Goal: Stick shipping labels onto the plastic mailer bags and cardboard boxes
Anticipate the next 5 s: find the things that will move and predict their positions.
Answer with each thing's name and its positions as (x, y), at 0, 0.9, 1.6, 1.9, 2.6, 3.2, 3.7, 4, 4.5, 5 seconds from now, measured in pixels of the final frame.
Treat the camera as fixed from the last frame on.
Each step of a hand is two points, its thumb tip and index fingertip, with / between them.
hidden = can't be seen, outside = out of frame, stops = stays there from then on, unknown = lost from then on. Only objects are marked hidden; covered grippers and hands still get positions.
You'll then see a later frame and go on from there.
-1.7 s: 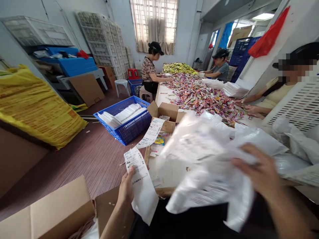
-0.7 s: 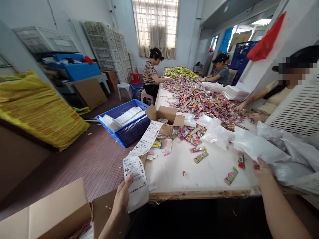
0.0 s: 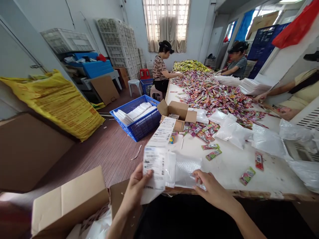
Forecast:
strip of shipping labels: (157, 158) (143, 158) (147, 157) (154, 157) (170, 155) (158, 161) (156, 157) (159, 157) (154, 151) (152, 153)
white plastic mailer bag: (184, 171) (173, 164) stops
white plastic mailer bag: (233, 131) (233, 131) (228, 135) (225, 137) (201, 166) stops
white plastic mailer bag: (200, 116) (200, 116) (200, 116) (200, 116) (200, 116) (200, 116) (200, 116) (200, 116) (211, 121) (228, 131)
left hand: (155, 170)/(155, 159) (140, 159)/(145, 156) (146, 164)/(151, 164) unknown
right hand: (195, 187)/(191, 178) (195, 157)/(196, 158) unknown

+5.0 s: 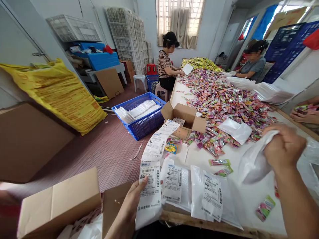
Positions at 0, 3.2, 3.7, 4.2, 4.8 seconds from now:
strip of shipping labels: (151, 171) (145, 161) (146, 161) (148, 161) (168, 168)
white plastic mailer bag: hidden hidden hidden (239, 136) (201, 188)
left hand: (152, 177)/(154, 179) (146, 182)/(154, 180) unknown

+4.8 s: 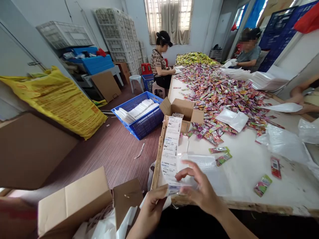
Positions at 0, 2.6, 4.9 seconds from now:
white plastic mailer bag: hidden (242, 132) (212, 178)
left hand: (171, 198)/(175, 197) (165, 163)/(165, 159) (179, 175)/(182, 173)
right hand: (185, 180)/(181, 167) (235, 147)/(239, 146) (221, 168)/(223, 167)

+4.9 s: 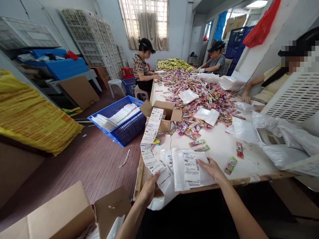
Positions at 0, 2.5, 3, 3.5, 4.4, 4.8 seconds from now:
strip of shipping labels: (152, 156) (147, 162) (148, 158) (148, 158) (146, 167) (149, 162)
white perforated plastic crate: (294, 113) outside outside outside (253, 58) (253, 58)
white plastic mailer bag: hidden (238, 125) (238, 125) (238, 125) (194, 147) (191, 156)
left hand: (161, 171)/(164, 169) (148, 173)/(149, 169) (148, 173)/(149, 169) (148, 174)/(150, 170) (145, 174)/(148, 174) (147, 173)/(151, 170)
right hand: (198, 159)/(201, 158) (259, 123)/(274, 111) unknown

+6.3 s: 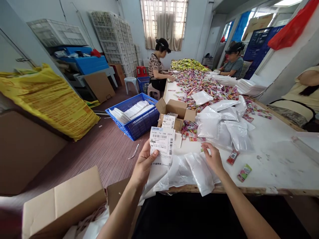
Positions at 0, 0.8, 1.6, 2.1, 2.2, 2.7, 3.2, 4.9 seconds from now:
strip of shipping labels: (162, 146) (144, 158) (168, 151) (160, 150) (156, 147) (159, 150) (154, 154) (162, 154)
white plastic mailer bag: (208, 125) (208, 125) (208, 125) (208, 125) (208, 125) (208, 125) (207, 124) (187, 173)
left hand: (160, 152)/(158, 138) (143, 155)/(148, 153) (164, 168)/(171, 171) (159, 158)/(161, 155) (156, 157)/(159, 155) (159, 159)/(163, 158) (153, 159)/(157, 159) (160, 161)/(163, 163)
right hand: (201, 150)/(199, 147) (190, 154)/(191, 154) (174, 177)/(171, 170) (192, 179)/(189, 181) (218, 162)/(216, 163) (196, 161)/(199, 151) (213, 132)/(212, 133) (178, 155)/(185, 157)

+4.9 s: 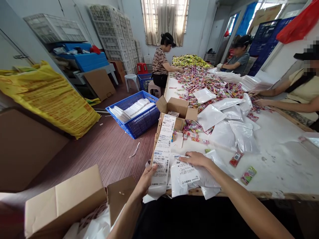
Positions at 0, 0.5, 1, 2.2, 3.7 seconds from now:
strip of shipping labels: (161, 156) (153, 155) (158, 152) (168, 157) (170, 158)
white plastic mailer bag: (223, 135) (223, 135) (223, 135) (247, 133) (214, 176)
left hand: (160, 163)/(163, 165) (148, 157)/(154, 154) (154, 156)/(157, 156) (169, 168)/(171, 175) (165, 176)/(167, 168)

